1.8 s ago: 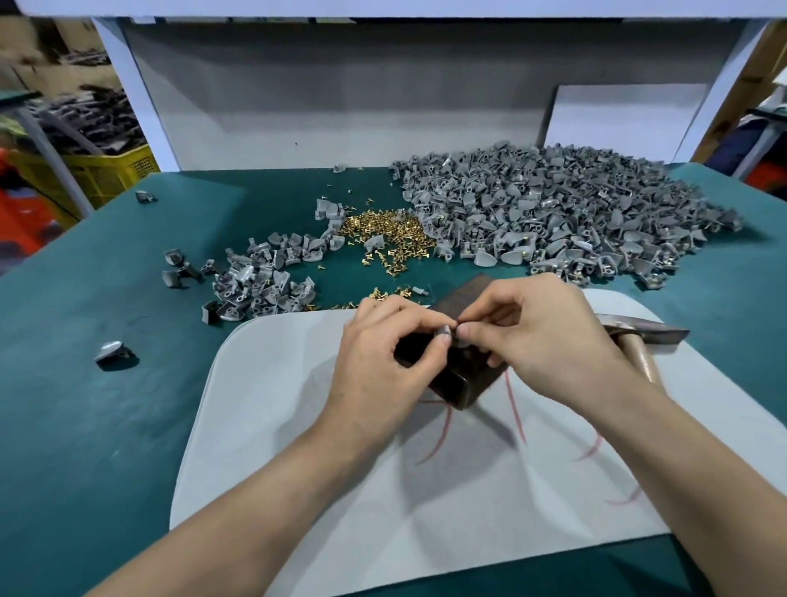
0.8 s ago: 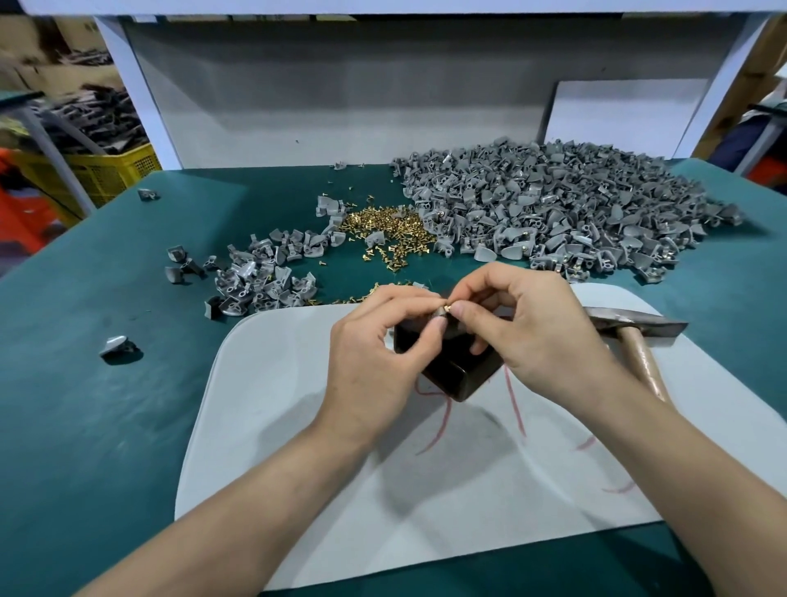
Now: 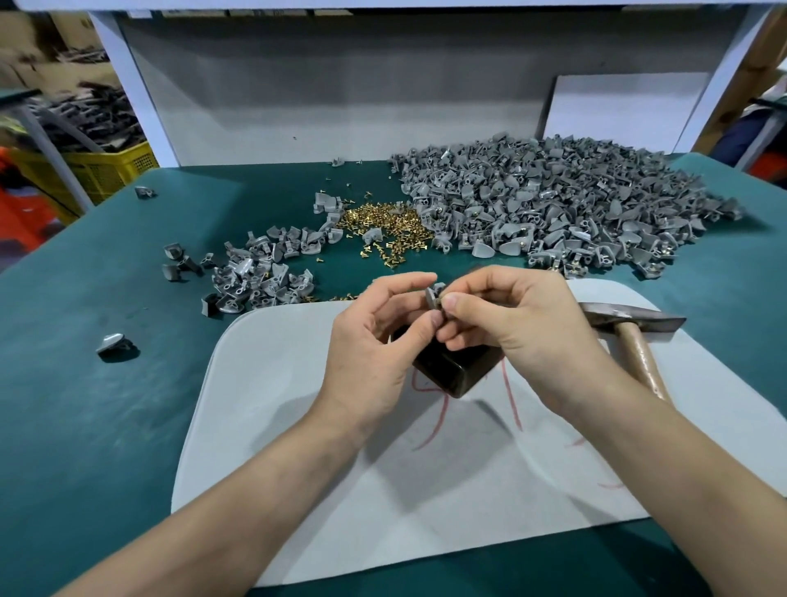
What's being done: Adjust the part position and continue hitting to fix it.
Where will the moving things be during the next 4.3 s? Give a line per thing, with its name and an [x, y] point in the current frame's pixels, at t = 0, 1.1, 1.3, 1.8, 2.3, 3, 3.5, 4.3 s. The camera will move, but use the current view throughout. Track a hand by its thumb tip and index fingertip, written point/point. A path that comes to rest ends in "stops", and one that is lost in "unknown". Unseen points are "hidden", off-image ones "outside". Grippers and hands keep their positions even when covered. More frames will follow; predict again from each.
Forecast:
left hand: [438, 317]/[437, 278] [448, 319]/[448, 284] [445, 317]/[442, 281] [443, 323]/[445, 289] stops
right hand: [441, 301]/[443, 301] [448, 303]/[450, 308] [447, 308]/[447, 305] [449, 306]/[451, 304] [450, 305]/[451, 306] [450, 309]/[453, 310] [452, 314]/[453, 312] [450, 306]/[452, 305]

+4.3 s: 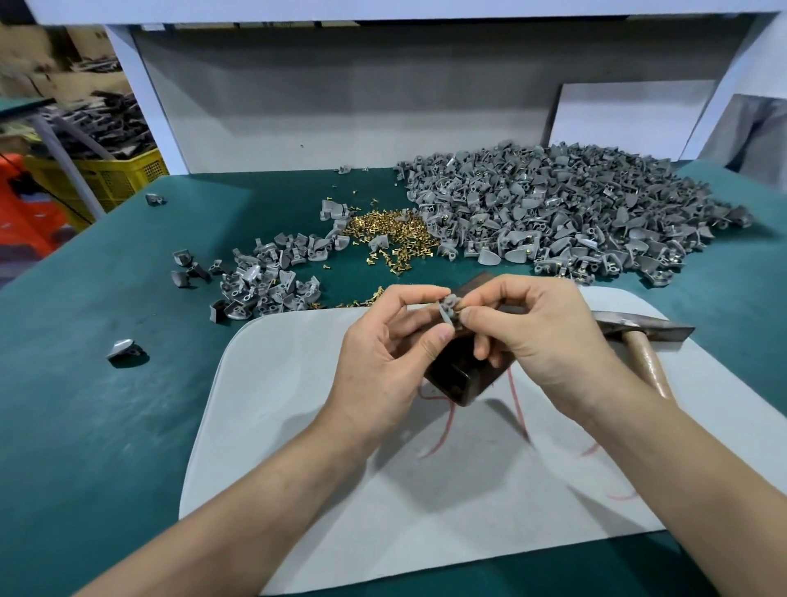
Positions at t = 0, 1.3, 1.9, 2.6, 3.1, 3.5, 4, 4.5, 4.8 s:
wooden-handled hammer: [652, 369] [652, 369] [652, 369] [652, 369] [652, 369] [652, 369] [691, 477] [712, 441] [636, 460]
small gray plastic part: [449, 309] [447, 312] [447, 313] [447, 317] [442, 309] [441, 310] [449, 314] [462, 331] [462, 332]
left hand: [451, 329]/[451, 298] [451, 333]/[448, 307] [452, 334]/[449, 310] [452, 338]/[448, 313] [446, 328]/[438, 300] [445, 324]/[435, 302] [440, 314]/[437, 313] [449, 333]/[452, 329] [446, 334]/[451, 327]
right hand: [456, 314]/[458, 314] [458, 316]/[457, 315] [460, 318]/[456, 318] [458, 322]/[456, 321] [466, 305]/[455, 310] [454, 313]/[449, 320] [601, 371]/[668, 390] [535, 272]/[549, 309] [492, 294]/[532, 328]

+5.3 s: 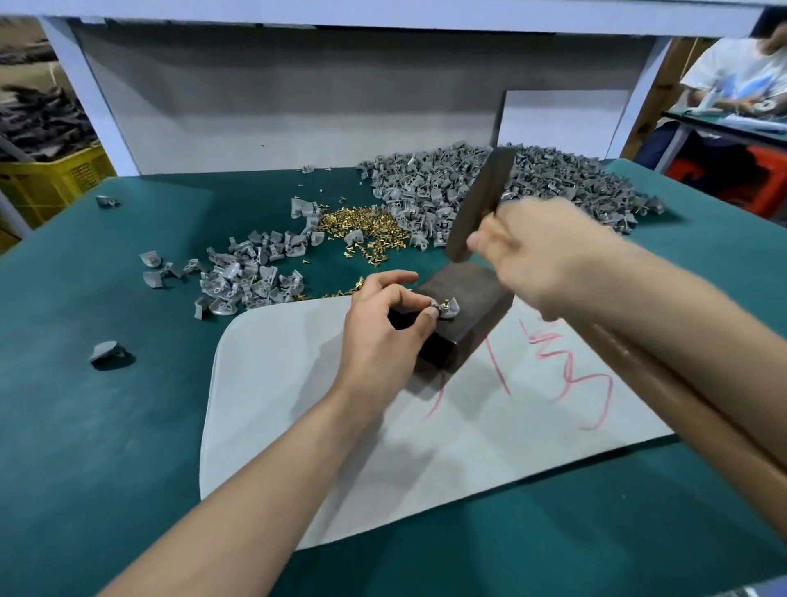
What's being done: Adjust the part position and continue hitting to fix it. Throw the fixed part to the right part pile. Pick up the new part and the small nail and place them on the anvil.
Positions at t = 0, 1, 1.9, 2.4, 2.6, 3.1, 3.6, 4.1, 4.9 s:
wooden-handled hammer: [603, 342] [626, 375] [582, 365] [586, 368] [584, 365] [586, 369] [624, 398] stops
small gray plastic part: hidden hidden hidden hidden hidden [299, 286] [461, 280] [469, 292] [479, 296]
left hand: [433, 311]/[437, 314] [433, 309]/[438, 314] [371, 250]/[376, 235] [357, 241]/[363, 241] [327, 247]/[338, 242] [294, 270]/[305, 282] [454, 276]/[465, 274] [411, 256]/[421, 255] [486, 272]/[484, 268]
right hand: [465, 232]/[499, 263] [532, 267]/[545, 288] [525, 292]/[552, 311] [524, 289]/[547, 305] [525, 290]/[552, 312] [525, 290]/[546, 310] [485, 288]/[498, 282] [484, 299]/[480, 295] [486, 284]/[495, 275]

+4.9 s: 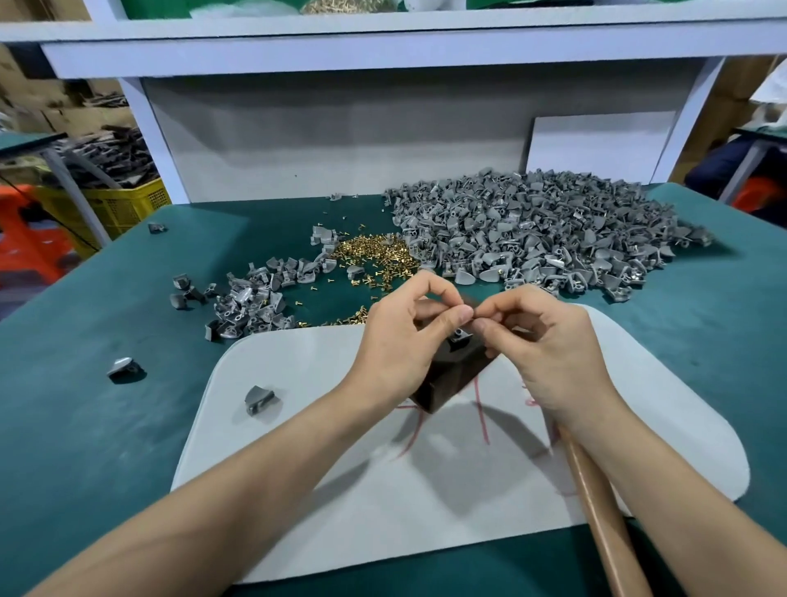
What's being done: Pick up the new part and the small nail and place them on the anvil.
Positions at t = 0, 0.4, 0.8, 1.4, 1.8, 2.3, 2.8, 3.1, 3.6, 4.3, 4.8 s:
small gray plastic part: [459, 337] [454, 329] [469, 333] [462, 321] [462, 324] [464, 330] [466, 336] [471, 334] [467, 331] [471, 339] [469, 338]
left hand: [470, 312]/[462, 309] [442, 329]/[452, 313] [461, 335]/[474, 319] [459, 335]/[452, 298] [462, 340]/[455, 306] [460, 345]/[453, 313] [459, 343]/[453, 315] [466, 340]/[457, 309] [467, 342]/[455, 312] stops
right hand: [469, 324]/[474, 317] [468, 329]/[468, 329] [477, 324]/[476, 325] [466, 324]/[470, 321] [465, 326]/[468, 324] [466, 331]/[469, 331] [466, 335]/[471, 334] [482, 323]/[473, 329] [473, 339]/[474, 332] [474, 342]/[480, 341] [470, 340]/[474, 340]

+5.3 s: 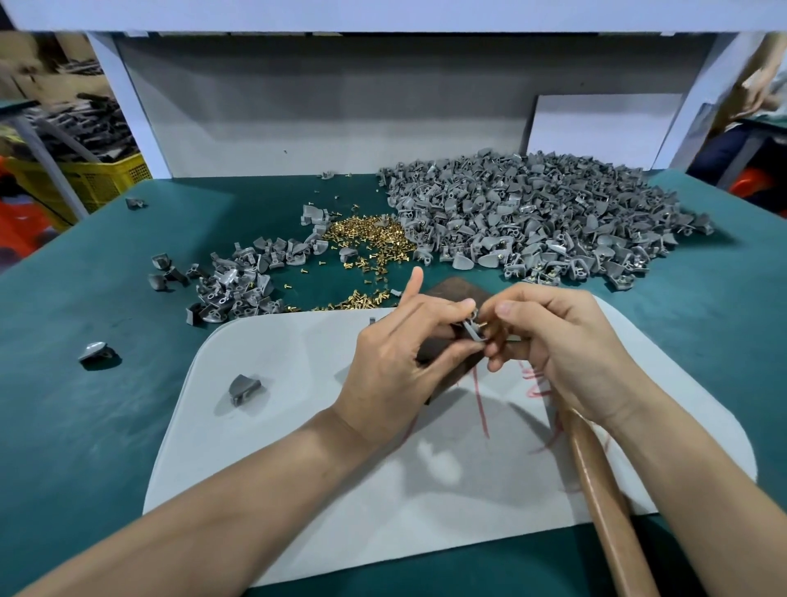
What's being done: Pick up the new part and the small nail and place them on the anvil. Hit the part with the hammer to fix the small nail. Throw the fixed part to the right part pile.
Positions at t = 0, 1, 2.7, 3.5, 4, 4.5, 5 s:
wooden-handled hammer: [589, 453] [583, 434] [580, 421] [612, 412] [582, 395] [571, 408] [572, 428]
small gray plastic part: [473, 327] [446, 319] [441, 320] [443, 317] [441, 316] hidden hidden
small brass nail: [482, 325] hidden hidden [442, 313] [438, 311] hidden hidden
left hand: [474, 336]/[458, 305] [441, 311]/[443, 312] [433, 319]/[433, 323] [432, 318]/[433, 326] [428, 319]/[432, 331] [441, 196]/[421, 164] [299, 307]/[323, 298]
right hand: [489, 308]/[479, 323] [520, 349]/[569, 362] [456, 277]/[471, 310] [547, 256]/[547, 282] [544, 284]/[545, 305] [530, 304]/[524, 331] [534, 314]/[548, 335]

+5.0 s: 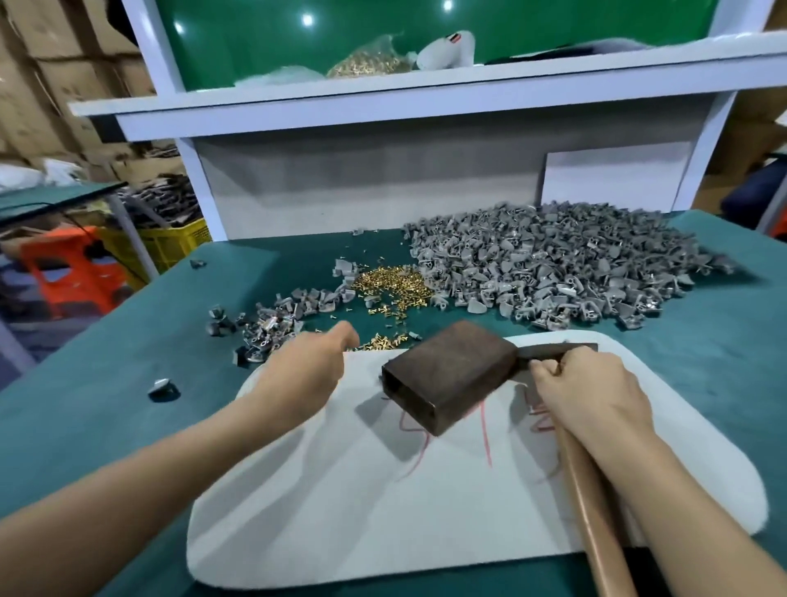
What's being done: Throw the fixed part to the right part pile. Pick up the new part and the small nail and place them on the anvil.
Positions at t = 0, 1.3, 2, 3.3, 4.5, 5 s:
wooden-handled hammer: [575, 462] [536, 488] stops
small gray plastic part: hidden hidden [433, 339] [457, 345] [465, 356] [465, 359]
left hand: [327, 347]/[348, 340] [443, 335]/[445, 360] [431, 346]/[434, 334] [461, 360]/[462, 322] [473, 371]/[463, 332] [473, 373]/[466, 339]
right hand: [540, 353]/[557, 373] [449, 361]/[448, 358] [460, 355]/[466, 355] [466, 351]/[468, 353] [472, 369]/[476, 369] [475, 372]/[477, 373]

